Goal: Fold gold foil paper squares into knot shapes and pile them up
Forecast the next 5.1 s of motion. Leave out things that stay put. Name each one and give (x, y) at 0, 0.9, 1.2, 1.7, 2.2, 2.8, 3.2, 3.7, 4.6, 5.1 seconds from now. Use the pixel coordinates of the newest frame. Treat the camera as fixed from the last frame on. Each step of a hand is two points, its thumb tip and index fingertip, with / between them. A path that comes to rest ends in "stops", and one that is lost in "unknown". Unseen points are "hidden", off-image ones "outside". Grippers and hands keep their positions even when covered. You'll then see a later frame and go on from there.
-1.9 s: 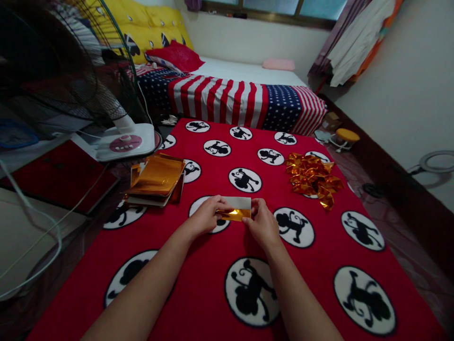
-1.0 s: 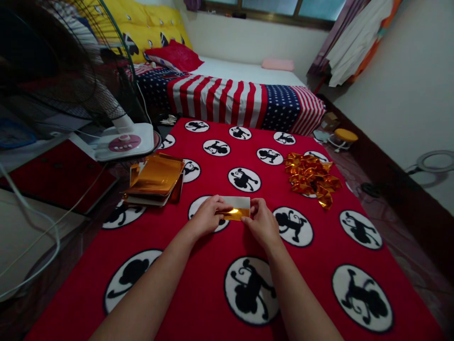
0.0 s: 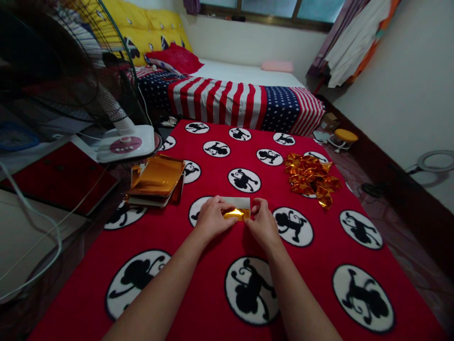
left hand: (234, 218)/(235, 208) (215, 217)/(231, 206) (232, 217)/(231, 206) (217, 217)/(231, 208) (230, 218)/(231, 208) (221, 217)/(231, 207) (218, 217)/(230, 207) (219, 218)/(231, 206) (211, 203)/(219, 221) (225, 222)/(225, 206)
right hand: (250, 219)/(254, 201) (248, 218)/(253, 202) (237, 216)/(252, 201) (251, 221)/(253, 203) (238, 217)/(251, 201) (242, 216)/(251, 203) (249, 219)/(250, 203) (247, 219)/(250, 202) (247, 206)/(247, 210) (249, 208)/(248, 210)

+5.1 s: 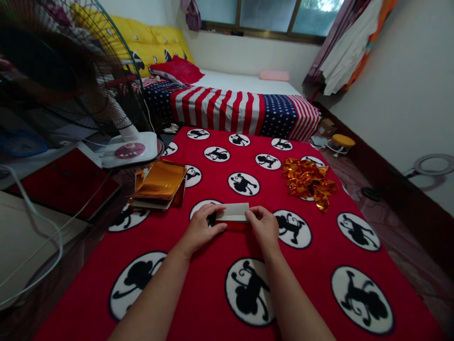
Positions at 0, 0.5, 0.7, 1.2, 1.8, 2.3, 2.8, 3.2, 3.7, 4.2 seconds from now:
left hand: (226, 224)/(226, 208) (226, 220)/(227, 222) (225, 218)/(226, 217) (232, 225)/(235, 222) (225, 233)/(238, 230) (229, 235)/(241, 230) (235, 234)/(239, 234) (237, 232)/(239, 233) (237, 229)/(238, 231) (237, 226)/(237, 230)

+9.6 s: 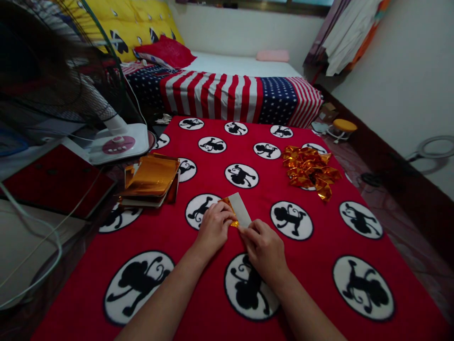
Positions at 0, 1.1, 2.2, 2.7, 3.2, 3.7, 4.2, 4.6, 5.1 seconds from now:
gold foil paper sheet with white backing: (236, 211) (236, 212) (238, 215) (245, 208) (239, 211) (230, 232) (233, 239) (229, 236) (228, 224)
left hand: (231, 218)/(237, 221) (230, 219)/(234, 219) (230, 220)/(226, 199) (227, 210)/(227, 205) (228, 211)/(230, 209) (223, 219)/(227, 218) (226, 223)/(226, 212) (225, 217)/(226, 218) (229, 206)/(231, 208)
right hand: (243, 232)/(239, 232) (244, 212)/(246, 199) (240, 223)/(242, 225) (238, 211)/(238, 210) (231, 213)/(234, 212) (241, 219)/(241, 220) (234, 218)/(234, 223) (236, 216)/(235, 220) (245, 227)/(240, 222)

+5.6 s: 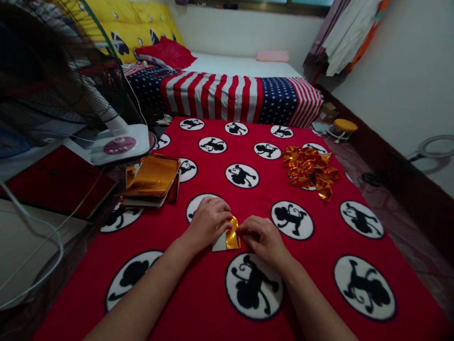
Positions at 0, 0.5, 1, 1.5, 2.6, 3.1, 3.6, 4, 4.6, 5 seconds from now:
gold foil paper sheet with white backing: (228, 235) (229, 235) (229, 233) (228, 230) (226, 224) stops
left hand: (232, 223)/(233, 220) (235, 234)/(237, 229) (228, 245)/(234, 243) (230, 242)/(233, 242) (226, 244)/(228, 247) (226, 245)/(228, 247) (227, 246)/(227, 247) (227, 245)/(227, 246) (227, 244)/(233, 239) (229, 236)/(234, 234)
right hand: (244, 235)/(237, 234) (242, 241)/(235, 244) (242, 243)/(234, 244) (239, 241)/(236, 241) (234, 234)/(234, 235) (232, 235)/(233, 235) (230, 234)/(233, 235) stops

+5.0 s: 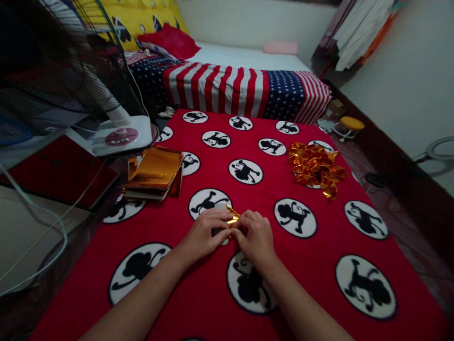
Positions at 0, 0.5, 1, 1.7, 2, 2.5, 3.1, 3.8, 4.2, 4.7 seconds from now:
right hand: (231, 228)/(236, 231) (233, 228)/(236, 231) (233, 228)/(236, 231) (240, 228)/(240, 229) (242, 227)/(241, 227) (241, 226)/(243, 231) (244, 209)/(243, 211) (244, 223)/(239, 226) (248, 236)/(243, 240) (245, 236)/(243, 236)

